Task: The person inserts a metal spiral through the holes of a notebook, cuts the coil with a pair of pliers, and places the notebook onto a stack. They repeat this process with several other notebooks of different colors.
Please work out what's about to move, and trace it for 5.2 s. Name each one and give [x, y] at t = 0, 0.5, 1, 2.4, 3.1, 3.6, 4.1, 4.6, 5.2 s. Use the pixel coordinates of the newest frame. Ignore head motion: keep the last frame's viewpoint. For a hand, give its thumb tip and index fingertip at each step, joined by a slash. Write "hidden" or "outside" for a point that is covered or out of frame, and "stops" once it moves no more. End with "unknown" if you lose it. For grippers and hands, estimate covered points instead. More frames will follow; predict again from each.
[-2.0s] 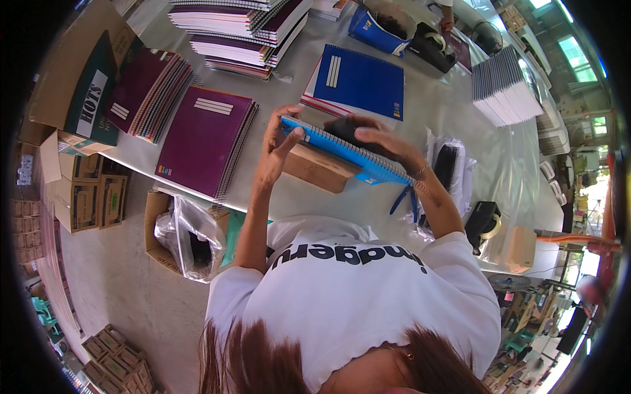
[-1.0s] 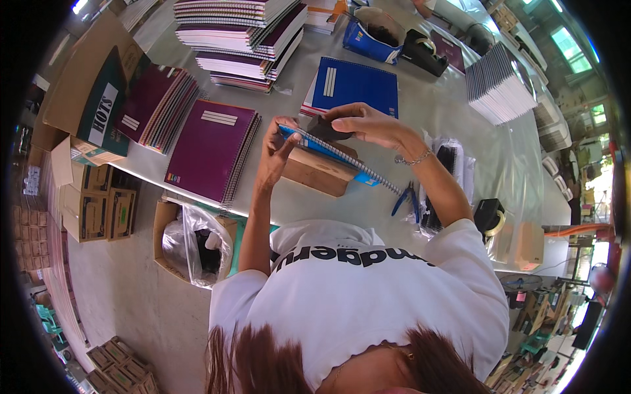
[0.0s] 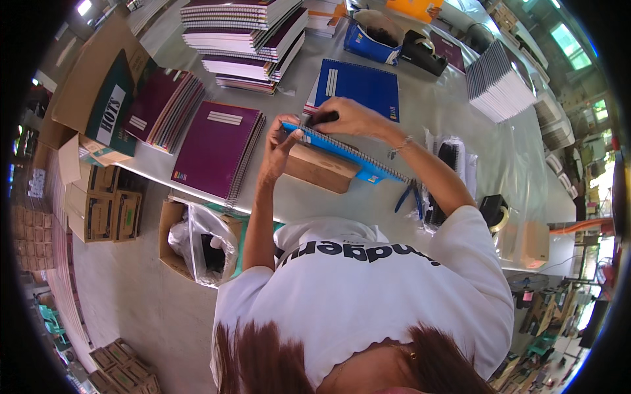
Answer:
light blue notebook: [341, 154] [344, 154] [345, 152] [354, 154] [358, 158] [351, 160] [354, 158] stops
black rubber pad: [321, 118] [315, 118] [314, 114] [396, 127] [408, 156] stops
blue-handled pliers: [410, 196] [410, 196] [410, 196] [410, 196] [424, 205] [345, 190] [311, 186] stops
wooden slotted stand: [321, 166] [321, 166] [321, 166] [331, 179] stops
left hand: [303, 134]/[298, 124] [303, 132]/[298, 108] [300, 127]/[295, 102] [304, 155]/[298, 144] [296, 166]/[297, 156] [302, 166]/[298, 156] [297, 167]/[301, 153] stops
right hand: [316, 130]/[312, 123] [323, 119]/[316, 117] [314, 113]/[309, 114] [392, 136]/[394, 128] [421, 201]/[424, 191] [333, 206]/[344, 169] [316, 203]/[321, 169] [317, 198]/[325, 171] [318, 197]/[327, 169]

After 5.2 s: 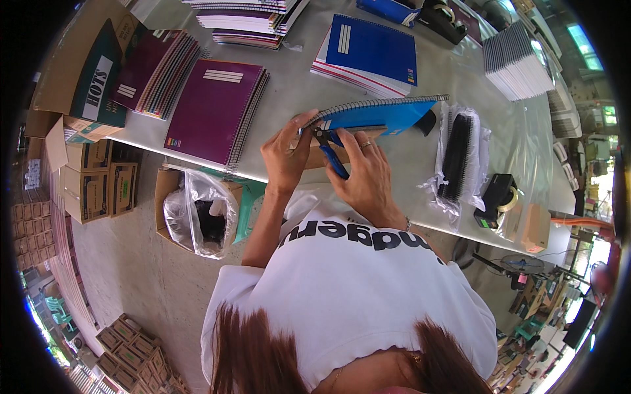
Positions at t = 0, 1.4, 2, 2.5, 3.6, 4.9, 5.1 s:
light blue notebook: [375, 116] [200, 97] [211, 109] stops
dark blue notebook: [373, 49] [373, 49] [373, 49] [366, 50] [441, 75] [357, 107] [351, 107]
blue-handled pliers: [329, 150] [421, 165] stops
metal spiral coil: [372, 102] [236, 106] [243, 116] stops
left hand: [310, 127]/[311, 110] [150, 132]/[149, 129] [166, 136]/[158, 139] [204, 131]/[189, 121] [313, 112]/[304, 98] [305, 101]/[301, 81] [272, 77]/[275, 59]
right hand: [331, 161]/[341, 131] [441, 146]/[446, 135] [408, 73]/[411, 65] [395, 71]/[405, 78] [450, 116]/[459, 108] [452, 179]/[458, 179] [451, 179]/[453, 182]

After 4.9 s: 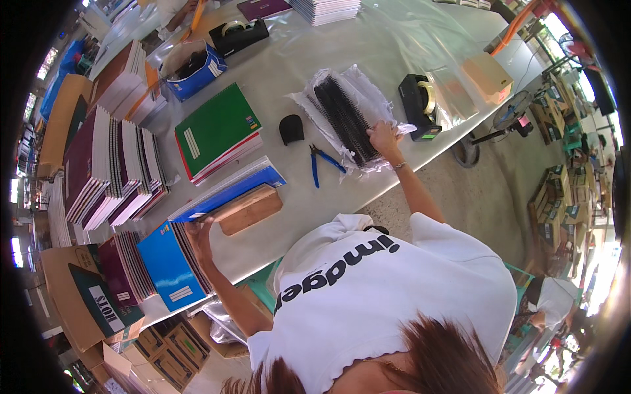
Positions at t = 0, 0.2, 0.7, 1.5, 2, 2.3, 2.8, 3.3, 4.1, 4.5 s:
dark blue notebook: [229, 192] [224, 198] [224, 198] [223, 198] [232, 207] [234, 209] [230, 207] [222, 195] [221, 200] [219, 202]
black rubber pad: [291, 129] [291, 129] [291, 129] [291, 129] [291, 129] [291, 129] [291, 129] [291, 129] [296, 132] [285, 140]
metal spiral coil: hidden hidden [354, 76] [287, 147] [294, 169] [300, 183] [298, 184] [282, 155] [296, 164] [294, 159]
left hand: [207, 218]/[192, 207] [170, 236]/[164, 218] [276, 188]/[240, 178] [272, 161]/[257, 163] [282, 182]/[273, 189] [287, 191]/[279, 195] [285, 187]/[272, 187] [271, 167]/[261, 157] [281, 180]/[273, 171] [281, 175]/[269, 169]
right hand: [369, 131]/[376, 123] [369, 131]/[375, 129] [393, 84]/[396, 76] [285, 150]/[282, 141] [293, 172]/[281, 168] [300, 187]/[286, 188] [299, 184]/[287, 185] [275, 156]/[277, 155] [302, 149]/[293, 126] [290, 147]/[285, 137]

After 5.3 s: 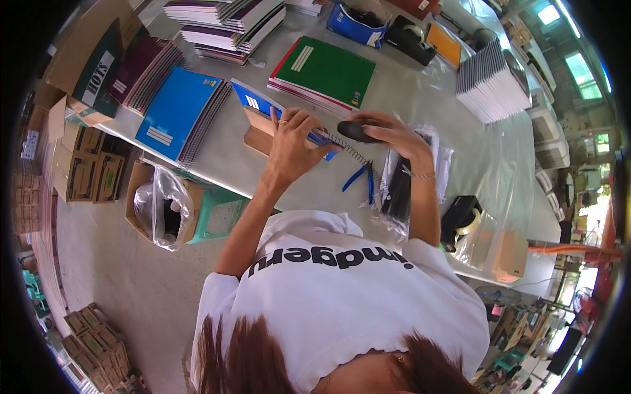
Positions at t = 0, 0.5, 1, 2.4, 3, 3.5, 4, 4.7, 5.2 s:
dark blue notebook: [276, 113] [274, 109] [291, 121] [288, 119] [289, 115] [293, 120] [294, 120] [293, 125] [286, 122]
black rubber pad: [359, 131] [350, 133] [360, 117] [327, 116] [330, 98] [336, 112] [311, 80] [290, 86] [283, 86]
metal spiral coil: [348, 149] [346, 152] [350, 145] [337, 132] [330, 126] [332, 129] [322, 124] [313, 125] [303, 126]
left hand: [333, 149]/[319, 130] [332, 151]/[318, 131] [325, 141]/[305, 115] [311, 133]/[293, 104] [304, 122]/[284, 94] [300, 118]/[283, 93] [290, 113]/[270, 87] [277, 113]/[259, 89] [258, 107]/[243, 84]
right hand: [356, 137]/[346, 124] [346, 140]/[341, 131] [364, 106]/[343, 113] [316, 119]/[316, 113] [320, 99]/[321, 100] [322, 112]/[328, 108] [299, 87]/[298, 89] [276, 95]/[284, 91] [269, 91]/[277, 84]

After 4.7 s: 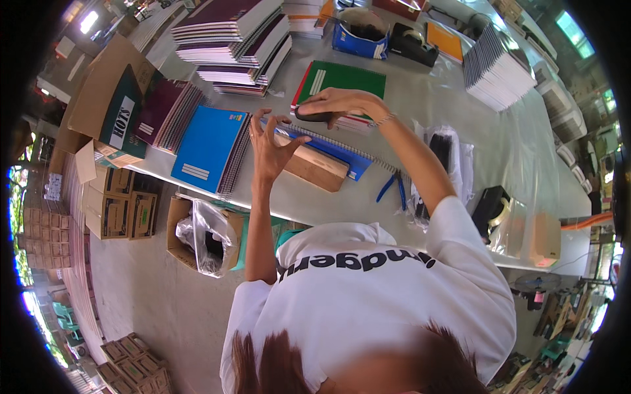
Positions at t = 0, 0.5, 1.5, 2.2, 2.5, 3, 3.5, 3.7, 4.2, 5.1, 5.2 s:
dark blue notebook: [322, 149] [316, 146] [313, 144] [315, 145] [314, 146] [322, 146] [339, 157] [346, 159] [343, 160] [338, 158] [341, 156]
black rubber pad: [314, 113] [309, 114] [315, 111] [307, 104] [292, 113] [340, 114] [386, 122] stops
blue-handled pliers: [394, 186] [394, 186] [394, 186] [394, 186] [394, 186] [394, 186] [393, 178] [389, 188] [291, 165] [324, 184] [364, 182]
metal spiral coil: [341, 146] [332, 148] [325, 147] [323, 145] [315, 147] [330, 140] [347, 152] [350, 155] [349, 155] [343, 153] [346, 148]
wooden slotted stand: [314, 165] [314, 165] [314, 165] [314, 165] [314, 165] [314, 165] [327, 175] stops
left hand: [306, 140]/[286, 119] [288, 136]/[270, 116] [273, 124]/[265, 102] [274, 123]/[260, 100] [269, 125]/[255, 102] [274, 129]/[271, 117] [279, 157]/[278, 149] [282, 157]/[280, 152] [286, 161]/[288, 151] [282, 159]/[286, 146] [280, 157]/[284, 146]
right hand: [303, 123]/[309, 118] [296, 120]/[301, 112] [283, 124]/[292, 117] [290, 111]/[281, 113] [286, 112]/[290, 119] [341, 111]/[336, 114] [385, 182]/[407, 174] [380, 195]/[403, 191] [285, 187]/[300, 166] [325, 198]/[325, 181] [362, 198]/[364, 184]

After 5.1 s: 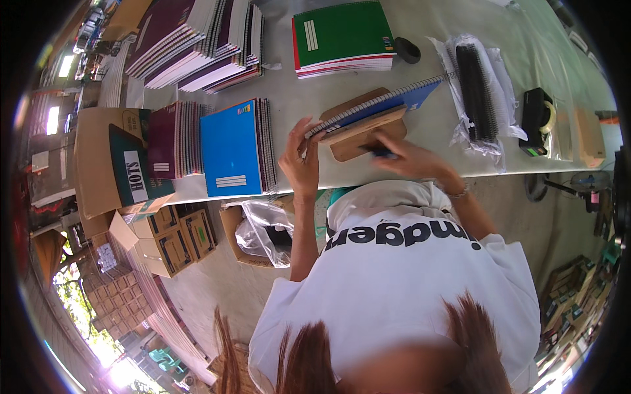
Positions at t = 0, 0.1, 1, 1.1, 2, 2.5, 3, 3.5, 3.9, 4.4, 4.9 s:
dark blue notebook: [375, 108] [377, 105] [245, 147] [245, 146] [236, 148] stops
green notebook: [343, 33] [343, 33] [343, 33] [343, 33] [343, 33] [343, 33] [343, 33] [357, 30] [432, 33] [429, 72] [420, 82]
blue-handled pliers: [380, 151] [415, 128] [435, 112] [436, 113] [436, 115] [442, 123] stops
metal spiral coil: [377, 99] [379, 94] [274, 144] [274, 143] [265, 142] [259, 145] stops
left hand: [315, 132]/[314, 118] [313, 131]/[312, 118] [235, 128]/[228, 119] [244, 136]/[230, 126] [224, 137]/[202, 138] [240, 111]/[222, 103] [354, 40]/[333, 24] [323, 83]/[299, 67] [310, 126]/[298, 114] [294, 140]/[289, 131] [300, 139]/[293, 129]
right hand: [377, 155]/[370, 136] [411, 138]/[408, 122] [431, 116]/[435, 102] [432, 116]/[436, 102] [433, 115]/[437, 102] [420, 83]/[425, 68] [418, 41]/[420, 17] [401, 38]/[402, 24] [450, 70]/[455, 59] [449, 88]/[453, 80] [443, 89]/[447, 80]

